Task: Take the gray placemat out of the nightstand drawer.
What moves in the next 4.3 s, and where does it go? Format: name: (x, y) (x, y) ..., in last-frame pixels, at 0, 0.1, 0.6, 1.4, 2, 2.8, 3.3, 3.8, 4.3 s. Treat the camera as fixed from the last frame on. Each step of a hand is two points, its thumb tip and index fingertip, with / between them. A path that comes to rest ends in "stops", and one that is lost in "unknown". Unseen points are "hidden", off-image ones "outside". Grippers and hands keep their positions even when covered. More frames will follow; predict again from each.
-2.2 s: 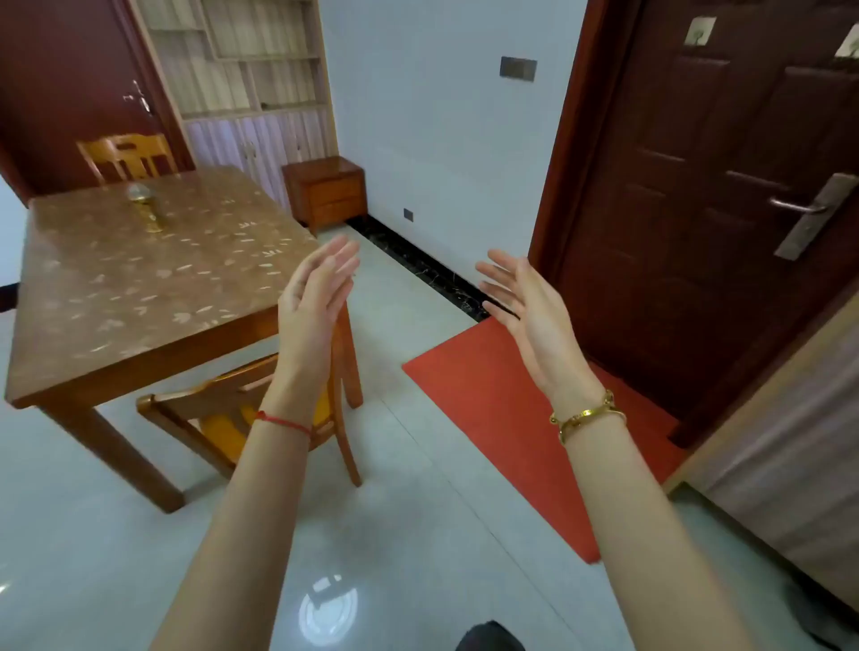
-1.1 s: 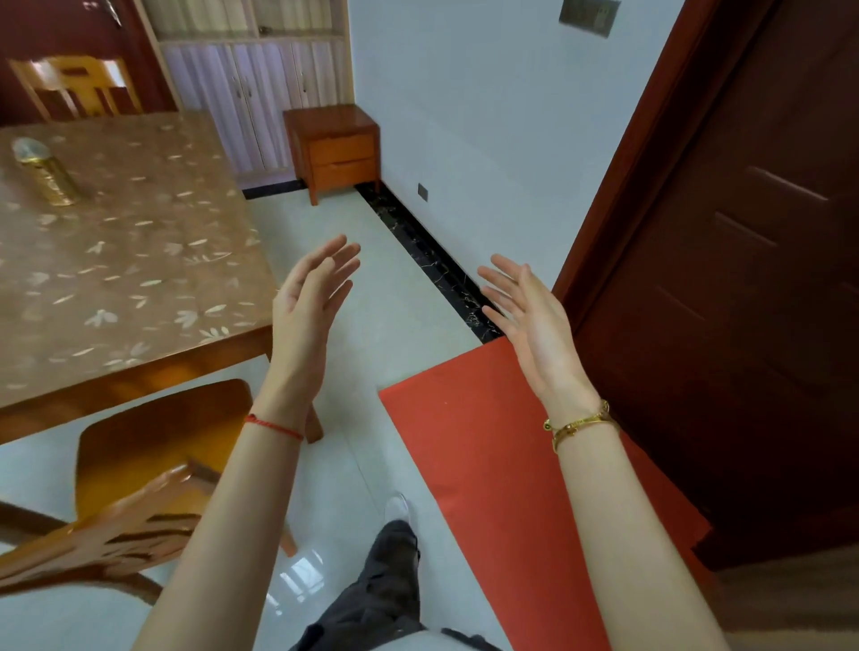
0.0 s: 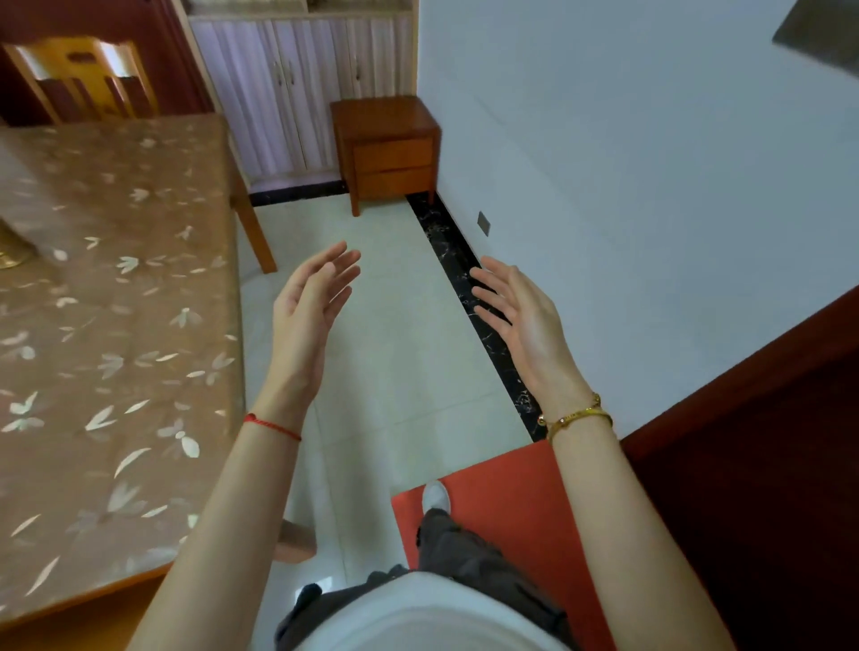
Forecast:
left hand: (330, 266)/(347, 245) (341, 227)/(356, 208) (360, 123)/(366, 118) (343, 41)/(348, 37) (359, 14)/(360, 15) (362, 41)/(364, 49) (377, 88)/(380, 86) (384, 135)/(384, 143) (383, 140)/(384, 143)
right hand: (507, 266)/(481, 260) (507, 226)/(482, 223) (470, 127)/(452, 130) (417, 45)/(406, 51) (414, 12)/(405, 20) (401, 47)/(395, 57) (401, 91)/(396, 98) (403, 134)/(403, 143) (402, 139)/(401, 143)

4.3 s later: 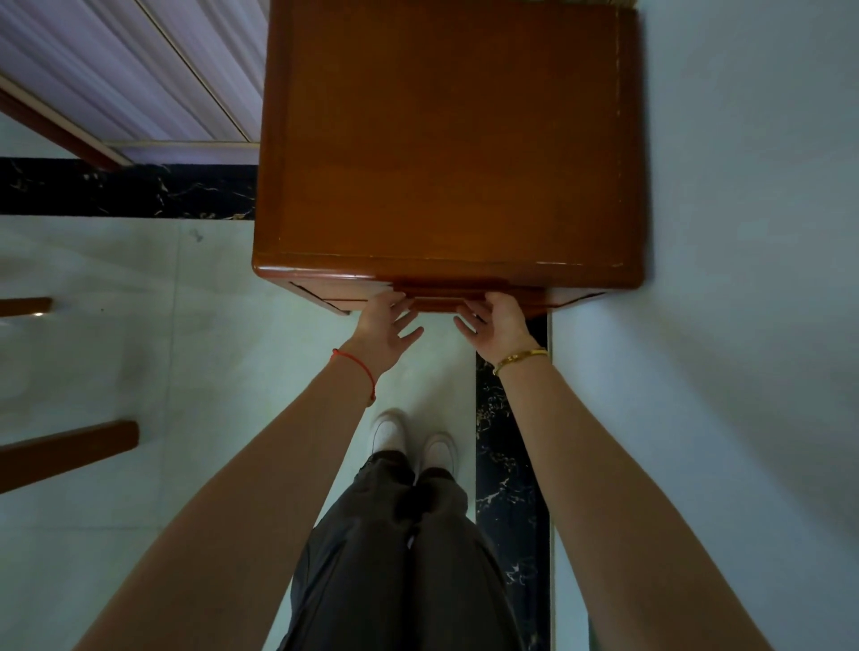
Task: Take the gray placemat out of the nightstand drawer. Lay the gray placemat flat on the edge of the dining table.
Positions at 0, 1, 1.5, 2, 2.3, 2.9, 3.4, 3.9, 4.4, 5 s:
wooden nightstand drawer: (440, 295) (443, 371) (444, 378) (445, 384) (445, 384) (445, 384) (445, 384) (445, 384) (445, 384) hidden
gray square placemat: hidden (447, 340) (447, 340) (449, 338) (450, 336) (444, 344) (420, 417) (113, 536) hidden hidden
left hand: (403, 300)/(410, 293) (390, 413)/(401, 413) (393, 416)/(407, 430) (361, 357)/(355, 353) (370, 360)/(365, 360) (351, 375)/(347, 357) (293, 503)/(294, 465) outside unknown
right hand: (480, 298)/(474, 292) (479, 408)/(468, 407) (484, 418)/(471, 429) (534, 355)/(527, 357) (533, 364)/(532, 376) (542, 373)/(539, 376) (553, 455)/(542, 451) (452, 539)/(444, 487) outside unknown

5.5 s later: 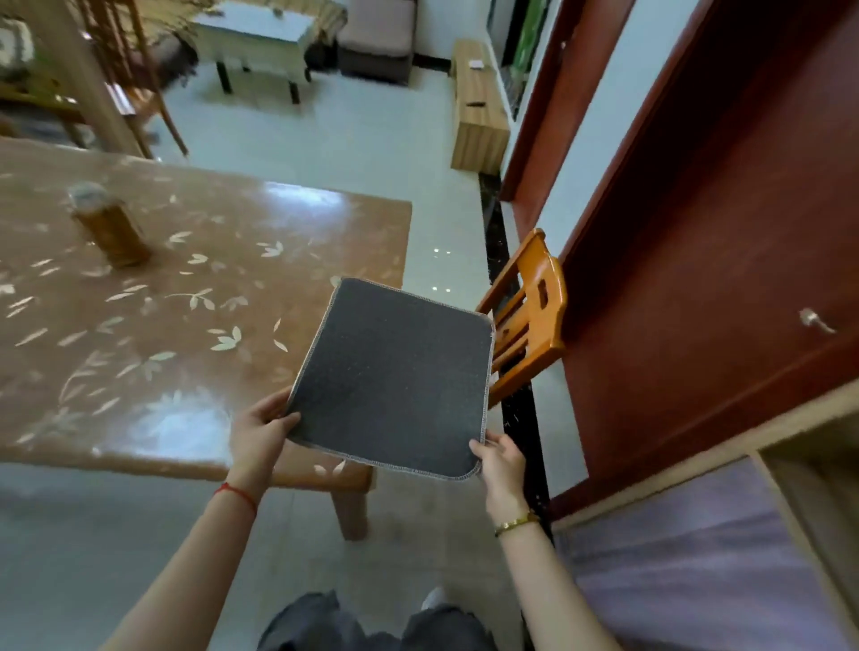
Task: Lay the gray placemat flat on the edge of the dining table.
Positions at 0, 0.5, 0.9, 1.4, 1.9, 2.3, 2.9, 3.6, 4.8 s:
gray square placemat: (395, 377) (358, 318) (333, 278) (320, 272) (323, 282) (321, 298) stops
left hand: (296, 421)/(294, 392) (274, 368)/(267, 341) (254, 309)/(249, 289) (244, 288)/(240, 273) (242, 305)/(226, 297) (313, 332)/(296, 341) (327, 333)/(317, 338) (294, 307)/(264, 301) (359, 314)/(312, 311)
right hand: (471, 446)/(474, 433) (431, 357)/(434, 349) (393, 312)/(396, 307) (369, 303)/(373, 300) (371, 297)/(376, 303) (349, 247)/(348, 244) (358, 255)/(356, 250) (317, 253)/(302, 250) (354, 266)/(338, 254)

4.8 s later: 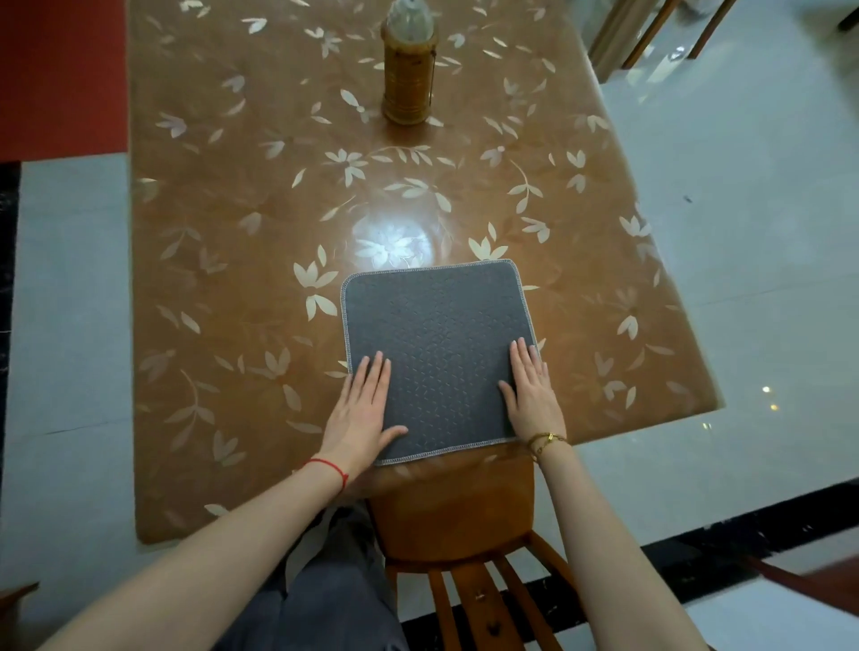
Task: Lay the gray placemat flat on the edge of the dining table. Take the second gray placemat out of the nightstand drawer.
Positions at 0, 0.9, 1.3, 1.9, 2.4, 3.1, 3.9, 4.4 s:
left hand: (408, 425)/(382, 357) (352, 485)/(343, 435) (164, 477)/(175, 450) outside outside outside outside outside
right hand: (502, 378)/(516, 344) (537, 425)/(559, 396) (376, 397)/(378, 381) outside outside outside outside outside

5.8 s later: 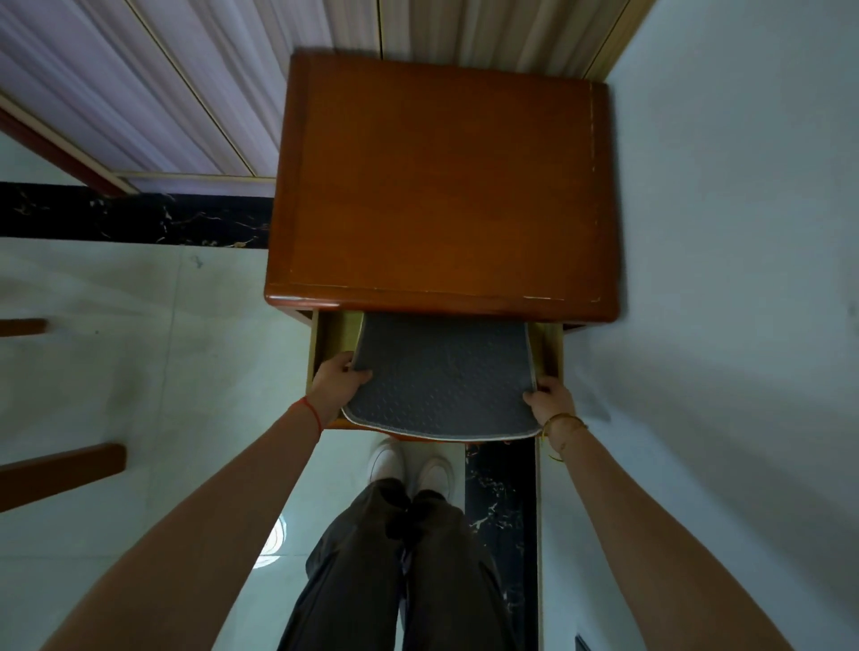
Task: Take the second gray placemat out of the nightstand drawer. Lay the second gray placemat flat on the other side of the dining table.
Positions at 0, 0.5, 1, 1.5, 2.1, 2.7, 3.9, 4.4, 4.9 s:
gray square placemat: (442, 373) (393, 428) (85, 448) hidden hidden hidden hidden hidden hidden
left hand: (371, 368)/(365, 360) (268, 476)/(275, 446) outside unknown
right hand: (526, 395)/(530, 386) (520, 460)/(515, 441) (423, 424)/(405, 368) outside unknown

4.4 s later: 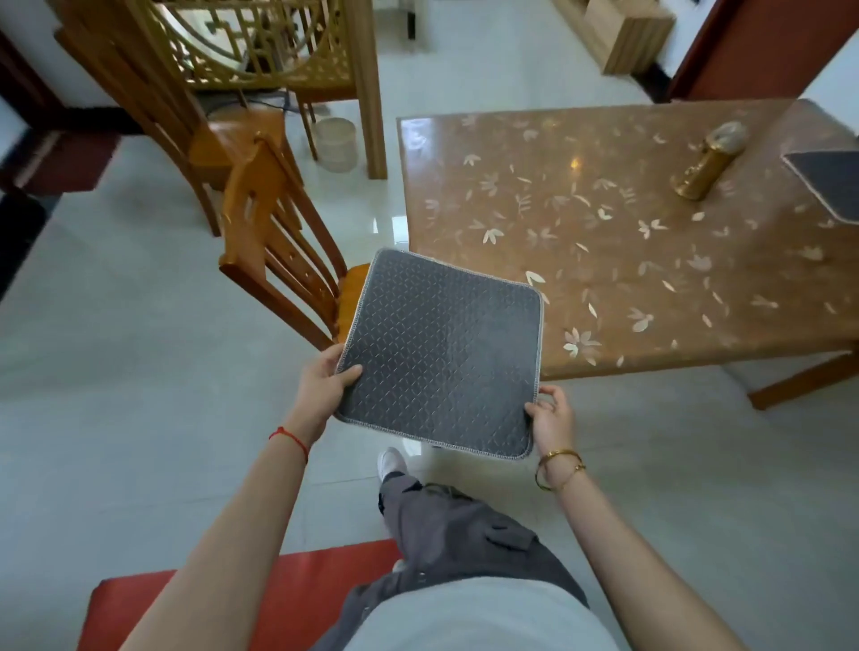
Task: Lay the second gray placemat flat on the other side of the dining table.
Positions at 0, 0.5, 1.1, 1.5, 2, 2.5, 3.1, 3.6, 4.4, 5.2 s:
gray square placemat: (443, 352) (422, 268) (437, 213) (455, 207) (475, 213) (478, 225) stops
left hand: (355, 362)/(360, 345) (349, 247)/(359, 237) (388, 171)/(401, 169) (420, 161)/(433, 161) (443, 170)/(454, 172) (439, 178)/(457, 176) (428, 182)/(452, 182) (454, 177)/(470, 174) (510, 195)/(525, 191) (448, 200)/(461, 185)
right hand: (526, 410)/(530, 392) (475, 335)/(477, 320) (440, 278)/(449, 267) (445, 261)/(455, 256) (465, 262)/(475, 255) (471, 274)/(472, 272) (468, 277)/(467, 273) (504, 261)/(504, 267) (530, 238)/(548, 234) (468, 249)/(510, 239)

